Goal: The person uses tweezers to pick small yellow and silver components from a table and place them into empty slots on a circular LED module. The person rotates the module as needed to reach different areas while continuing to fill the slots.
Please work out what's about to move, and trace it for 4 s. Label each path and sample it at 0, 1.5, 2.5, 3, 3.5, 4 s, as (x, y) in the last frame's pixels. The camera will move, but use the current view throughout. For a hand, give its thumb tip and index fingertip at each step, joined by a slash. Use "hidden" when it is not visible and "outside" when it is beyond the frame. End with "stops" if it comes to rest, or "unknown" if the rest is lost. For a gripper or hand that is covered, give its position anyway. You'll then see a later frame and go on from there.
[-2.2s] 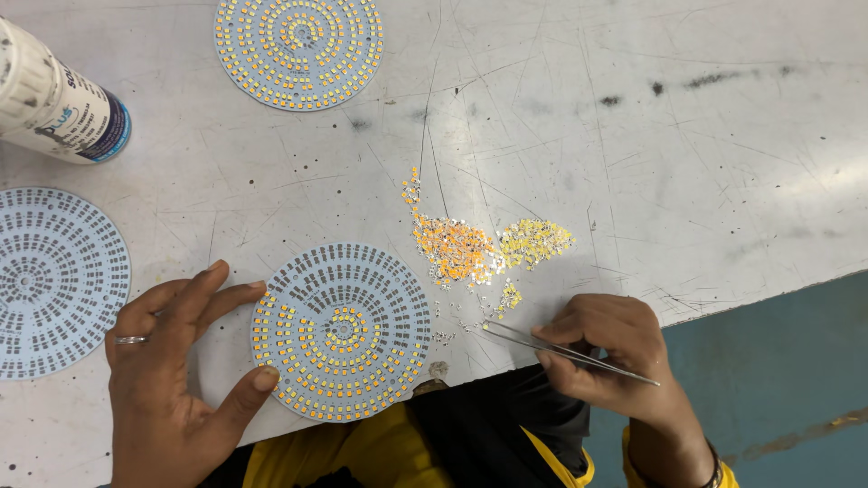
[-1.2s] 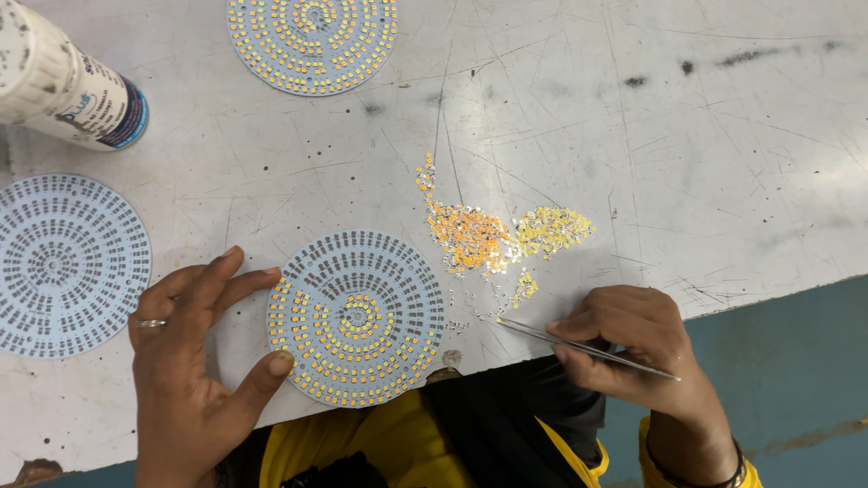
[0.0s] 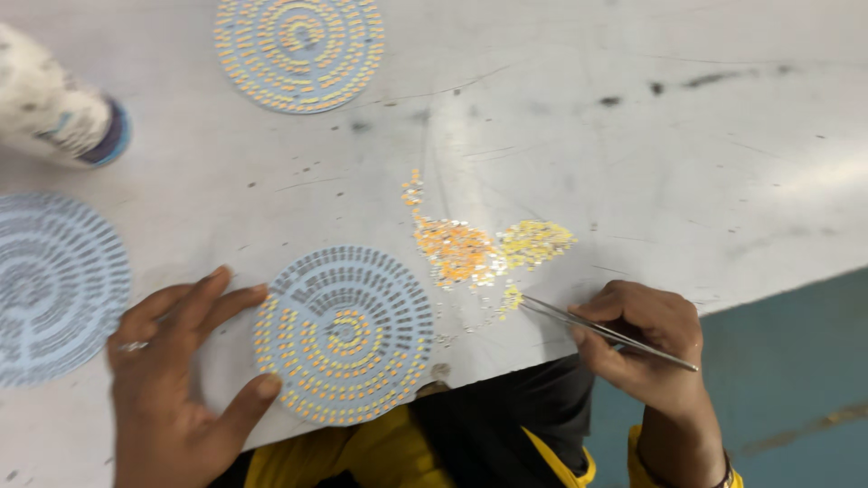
metal tweezers: (610, 335) (502, 342) (529, 332) (579, 324) (622, 344) (607, 357)
left hand: (286, 371)/(219, 274) (326, 342)/(257, 243) (335, 334)/(259, 225) (327, 345)/(253, 236) (300, 366)/(229, 262) (294, 376)/(220, 269)
right hand: (575, 327)/(587, 317) (471, 344)/(476, 323) (496, 331)/(506, 315) (549, 315)/(556, 304) (588, 333)/(600, 326) (571, 349)/(586, 336)

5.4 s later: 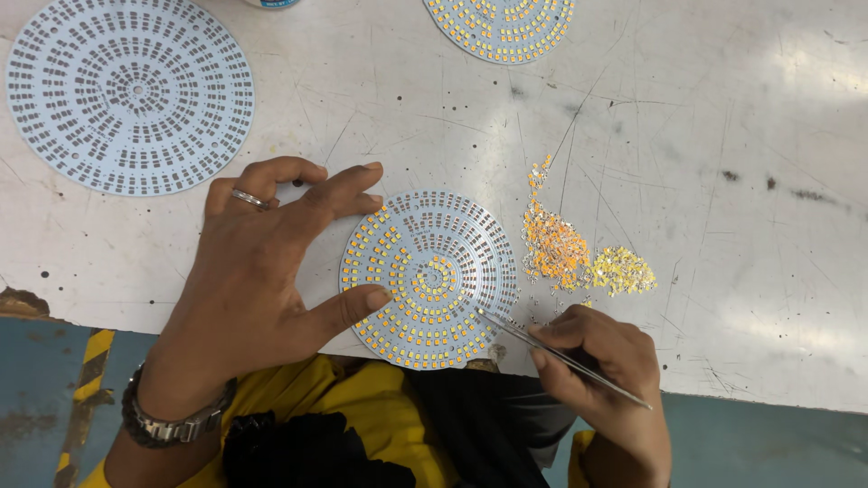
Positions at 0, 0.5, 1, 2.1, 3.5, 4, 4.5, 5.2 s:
metal tweezers: (566, 359) (557, 365) (620, 371) (599, 381) (555, 371) (554, 362) (619, 372) (592, 376)
left hand: (391, 298)/(370, 167) (386, 303)/(366, 170) (353, 318)/(347, 188) (355, 317)/(338, 183) (381, 317)/(364, 183) (384, 320)/(367, 185) (365, 321)/(352, 187) (365, 320)/(350, 185)
right hand: (532, 351)/(546, 339) (531, 358)/(541, 341) (594, 352)/(607, 345) (581, 359)/(589, 354) (523, 361)/(534, 346) (522, 357)/(533, 340) (590, 359)/(600, 351) (561, 369)/(575, 353)

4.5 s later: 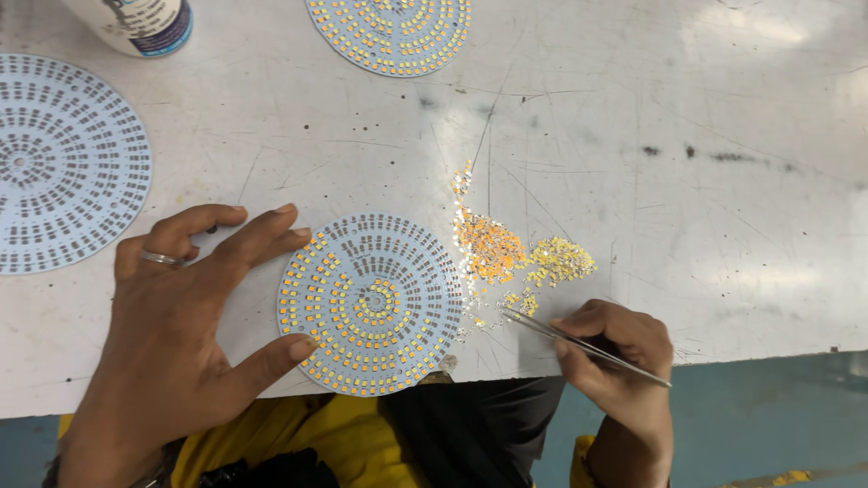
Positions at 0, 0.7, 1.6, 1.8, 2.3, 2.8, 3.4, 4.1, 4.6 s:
metal tweezers: (587, 347) (561, 356) (567, 352) (563, 350) (531, 324) (579, 371) (573, 375) (556, 373) (560, 362)
left hand: (319, 343)/(283, 210) (319, 342)/(281, 209) (319, 341)/(280, 209) (324, 339)/(286, 206) (340, 329)/(306, 201) (334, 334)/(300, 212) (291, 342)/(255, 212) (293, 329)/(243, 210) (313, 339)/(279, 209)
right hand: (559, 339)/(567, 330) (532, 354)/(542, 336) (538, 348)/(547, 332) (528, 346)/(535, 332) (501, 328)/(502, 310) (542, 363)/(552, 352) (543, 357)/(553, 355) (525, 359)/(540, 349) (527, 349)/(538, 342)

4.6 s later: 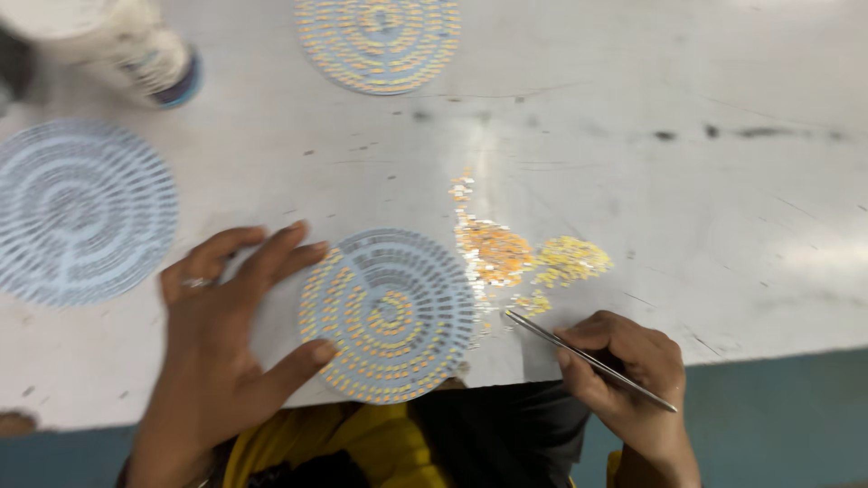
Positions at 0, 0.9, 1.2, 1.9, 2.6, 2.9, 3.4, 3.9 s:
metal tweezers: (591, 361) (550, 320) (548, 320) (556, 279) (562, 420) (555, 394) (574, 440) (602, 413)
partly filled circular LED board: (388, 314) (388, 314) (388, 314) (393, 279) (346, 272) stops
left hand: (338, 348)/(297, 227) (382, 337)/(331, 208) (383, 336)/(332, 209) (345, 254)/(300, 162) (474, 441)/(469, 414) (472, 447)/(457, 435) outside/(491, 470) outside
right hand: (555, 349)/(567, 341) (522, 327)/(522, 308) (519, 326)/(517, 307) (526, 275)/(532, 256) (528, 429)/(516, 413) (571, 388)/(524, 384) (574, 461)/(521, 417) (619, 412)/(563, 405)

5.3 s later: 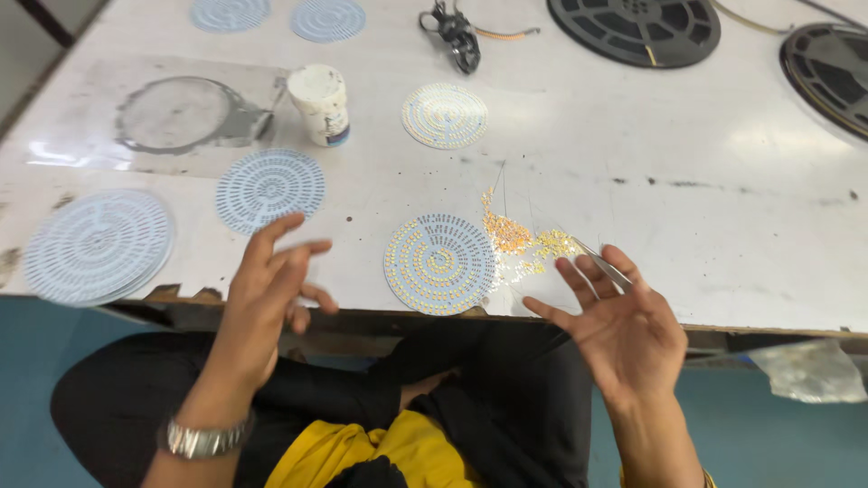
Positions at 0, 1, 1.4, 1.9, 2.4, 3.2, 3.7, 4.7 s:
metal tweezers: (606, 268) (633, 395) (510, 405) (511, 399) (589, 368) (579, 377) (580, 392) (575, 387)
left hand: (301, 251)/(301, 216) (332, 231)/(324, 198) (371, 194)/(349, 170) (370, 205)/(350, 179) (371, 224)/(350, 194) (419, 199)/(406, 195) (419, 206)/(429, 209) (405, 215)/(413, 216)
right hand: (640, 286)/(607, 254) (624, 397)/(616, 366) (492, 403)/(504, 387) (492, 391)/(498, 372) (570, 358)/(582, 350) (555, 365)/(563, 357) (558, 381)/(568, 368) (552, 378)/(567, 368)

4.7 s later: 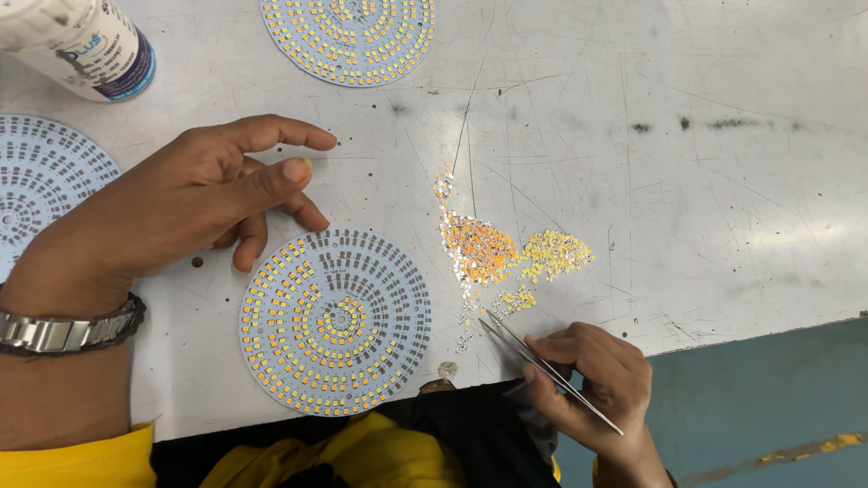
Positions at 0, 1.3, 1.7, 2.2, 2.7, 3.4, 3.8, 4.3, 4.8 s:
metal tweezers: (553, 373) (490, 408) (553, 395) (536, 351) (586, 355) (561, 343) (578, 345) (508, 355) (500, 366)
partly filled circular LED board: (336, 320) (336, 320) (336, 320) (318, 340) (316, 305) (323, 318) stops
left hand: (307, 170)/(324, 154) (317, 170)/(343, 134) (318, 171)/(337, 134) (320, 162)/(338, 141) (256, 152)/(268, 131) (252, 180)/(264, 161) (242, 180)/(272, 146) (265, 177)/(322, 124) (285, 189)/(340, 138)
right hand: (526, 360)/(544, 348) (466, 389)/(475, 382) (531, 396)/(530, 379) (560, 355)/(553, 368) (583, 347)/(565, 340) (537, 330)/(548, 315) (549, 328)/(557, 318) (479, 350)/(484, 333) (471, 360)/(480, 344)

